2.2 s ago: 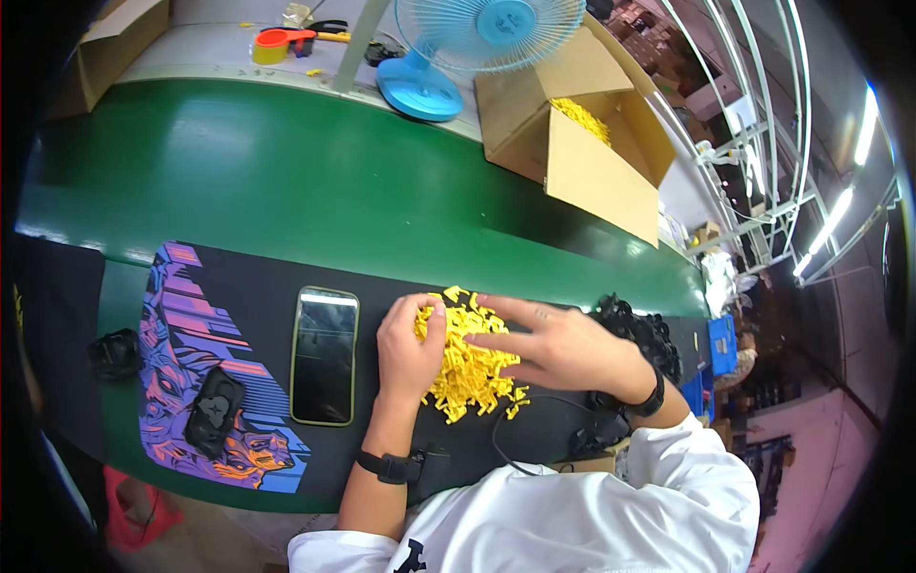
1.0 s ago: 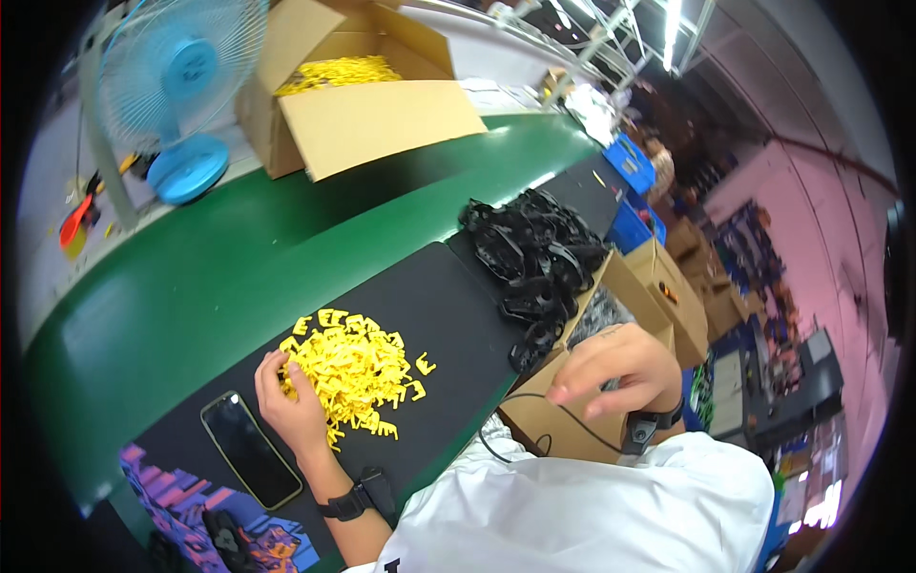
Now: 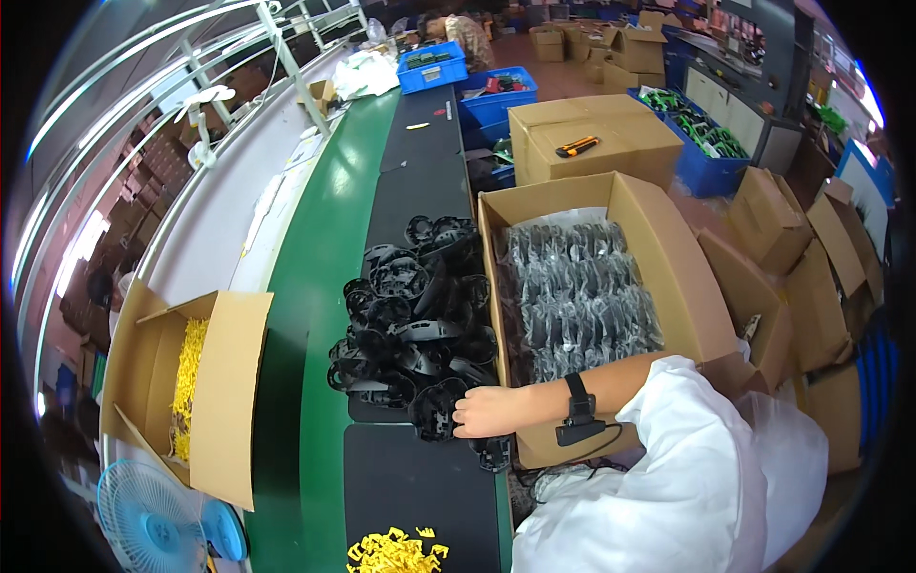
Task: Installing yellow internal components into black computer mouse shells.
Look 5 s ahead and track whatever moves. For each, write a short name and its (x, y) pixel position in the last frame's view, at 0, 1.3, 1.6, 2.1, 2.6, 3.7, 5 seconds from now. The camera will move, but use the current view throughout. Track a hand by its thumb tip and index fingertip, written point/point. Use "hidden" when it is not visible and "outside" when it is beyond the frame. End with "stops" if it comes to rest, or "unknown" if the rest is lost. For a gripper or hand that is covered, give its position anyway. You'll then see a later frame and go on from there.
black mouse shell: (490, 447) outside outside hidden hidden outside outside
yellow plastic clip: hidden hidden hidden hidden (445, 528) (392, 520) (363, 565)
left hand: outside outside/(366, 562) outside outside outside outside/(389, 571) outside/(325, 566)
right hand: (472, 432)/(472, 426) (478, 570)/outside (617, 461)/(614, 458) (487, 502)/(473, 497) (445, 533)/(430, 530) (369, 529)/(356, 524) (349, 550)/(327, 554)

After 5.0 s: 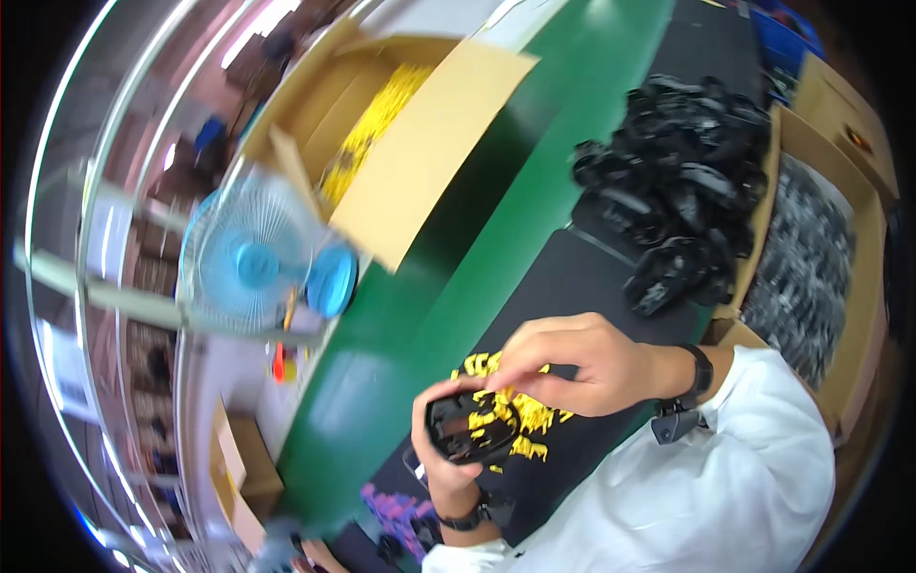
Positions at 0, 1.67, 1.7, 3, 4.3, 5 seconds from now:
black mouse shell: (469, 425) (453, 414) (454, 411) (366, 374) stops
black mouse shell: (670, 275) (670, 275) (670, 275) (557, 321) (478, 418) (477, 418)
yellow plastic clip: (484, 397) hidden hidden (352, 369) stops
left hand: (483, 466)/(446, 382) (465, 424)/(416, 403) (468, 420)/(417, 397) (480, 430)/(466, 399) (498, 455)/(461, 397) (510, 451)/(458, 398)
right hand: (524, 385)/(496, 380) (515, 428)/(474, 427) (516, 427)/(475, 425) (580, 344)/(558, 309) (509, 437)/(489, 428) (511, 433)/(489, 428)

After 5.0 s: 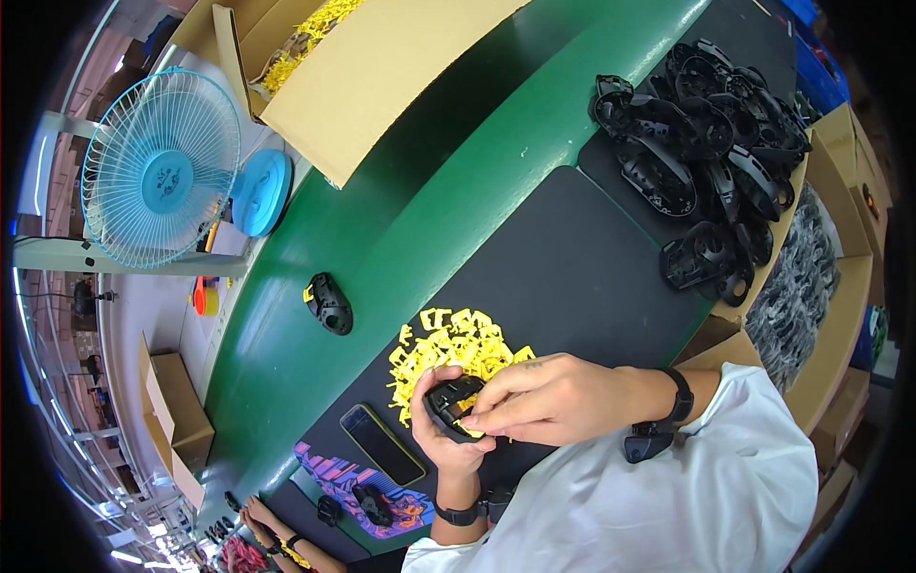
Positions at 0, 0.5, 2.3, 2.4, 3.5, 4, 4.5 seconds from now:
black mouse shell: (457, 408) (425, 416) (305, 347) stops
black mouse shell: (697, 258) (697, 258) (471, 461) (474, 463) (472, 394) (471, 395) (442, 411)
yellow plastic clip: (469, 427) hidden (334, 276) stops
yellow plastic clip: hidden hidden (517, 370) (518, 369) (489, 411) (483, 410) hidden
left hand: (495, 451)/(423, 366) (489, 428)/(383, 413) (407, 454)/(477, 410) (412, 454)/(482, 413) (498, 437)/(443, 355) (521, 427)/(441, 357) (494, 427)/(397, 392)
right hand: (500, 432)/(475, 427) (500, 434)/(456, 447) (513, 390)/(505, 368) (521, 384)/(512, 362) (516, 426)/(492, 415) (516, 422)/(486, 417) (521, 438)/(478, 440)

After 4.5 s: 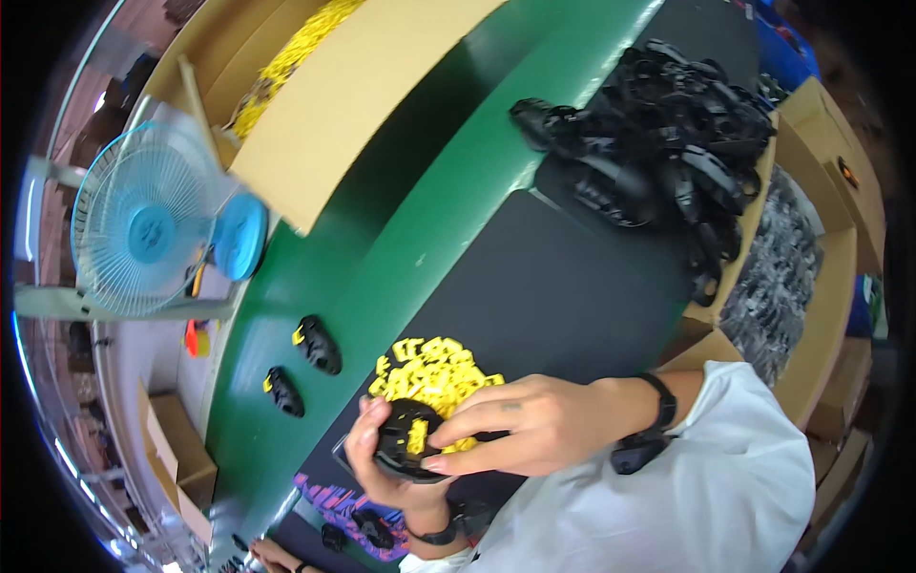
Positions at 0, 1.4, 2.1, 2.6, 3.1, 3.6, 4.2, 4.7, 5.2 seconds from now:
black mouse shell: (409, 440) (314, 347) stops
black mouse shell: hidden (482, 472) (454, 496) (425, 452) (415, 437) (400, 434) (405, 436) (491, 315) (314, 234)
yellow plastic clip: hidden hidden (461, 353) (445, 427) (439, 447) (421, 451) (401, 454) (488, 296) hidden
left hand: (456, 452)/(363, 426) (439, 459)/(474, 420) (433, 495)/(490, 460) (441, 478)/(443, 397) (476, 450)/(409, 400) (453, 439)/(380, 409) (420, 468)/(381, 393) (411, 442)/(411, 421) (430, 445)/(431, 432)
right hand: (482, 460)/(435, 465) (475, 440)/(450, 449) (476, 351)/(473, 344) (472, 431)/(442, 421) (475, 449)/(437, 447) (468, 451)/(423, 459) (454, 453)/(407, 460) (534, 346)/(532, 319) (500, 199)/(484, 169)

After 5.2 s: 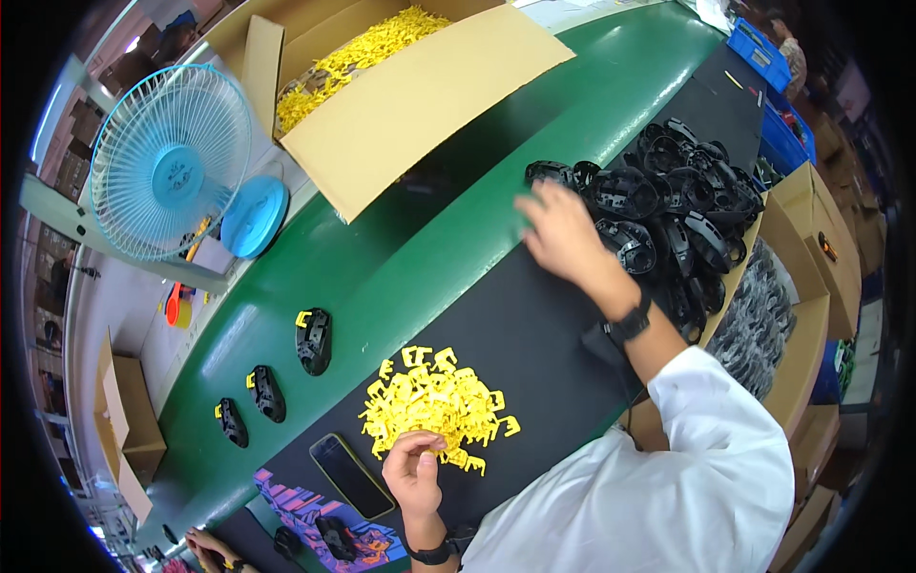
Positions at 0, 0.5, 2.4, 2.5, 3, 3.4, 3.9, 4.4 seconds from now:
black mouse shell: (548, 176) (479, 244) (393, 450) (403, 451) (411, 476) (416, 471) (420, 466) (439, 471)
black mouse shell: hidden hidden (515, 228) (515, 228) (548, 234) (623, 263) (501, 316) (575, 262)
left hand: (428, 451)/(429, 439) (440, 450)/(429, 424) (359, 482)/(383, 409) (370, 481)/(396, 405) (376, 507)/(402, 429) (390, 509)/(420, 427) (405, 498)/(428, 422) (444, 501)/(432, 432)
right hand: (529, 233)/(521, 203) (503, 261)/(483, 226) (608, 363)/(591, 342) (543, 379)/(524, 369) (553, 221)/(549, 198) (704, 193)/(651, 153) (525, 321)/(512, 287) (512, 395)/(497, 377)

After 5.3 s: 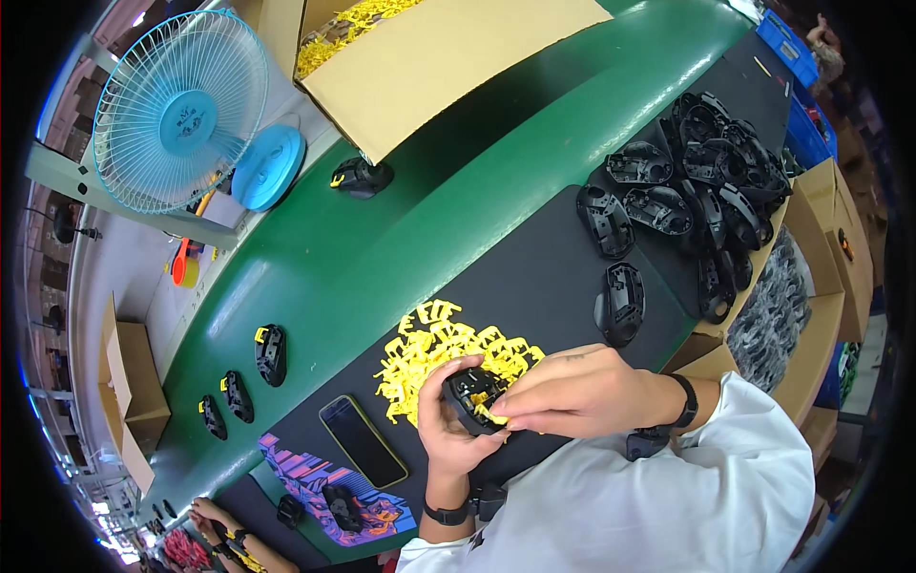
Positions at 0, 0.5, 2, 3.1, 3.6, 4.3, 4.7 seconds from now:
black mouse shell: (477, 400) (464, 409) (462, 415) (554, 258) (461, 171) stops
black mouse shell: (605, 222) (605, 222) (605, 222) (605, 222) (594, 211) (525, 446) (467, 422)
yellow plastic clip: (492, 415) (478, 432) (480, 439) (536, 243) (439, 161) stops
left hand: (514, 426)/(455, 362) (506, 421)/(446, 365) (484, 433)/(386, 391) (484, 432)/(477, 402) (494, 429)/(483, 397) (481, 458)/(542, 404) (415, 435)/(474, 377)
right hand: (517, 423)/(500, 408) (509, 426)/(486, 420) (517, 439)/(469, 434) (553, 340)/(550, 323) (594, 231)/(600, 191) (546, 413)/(529, 406) (534, 359)/(539, 334)

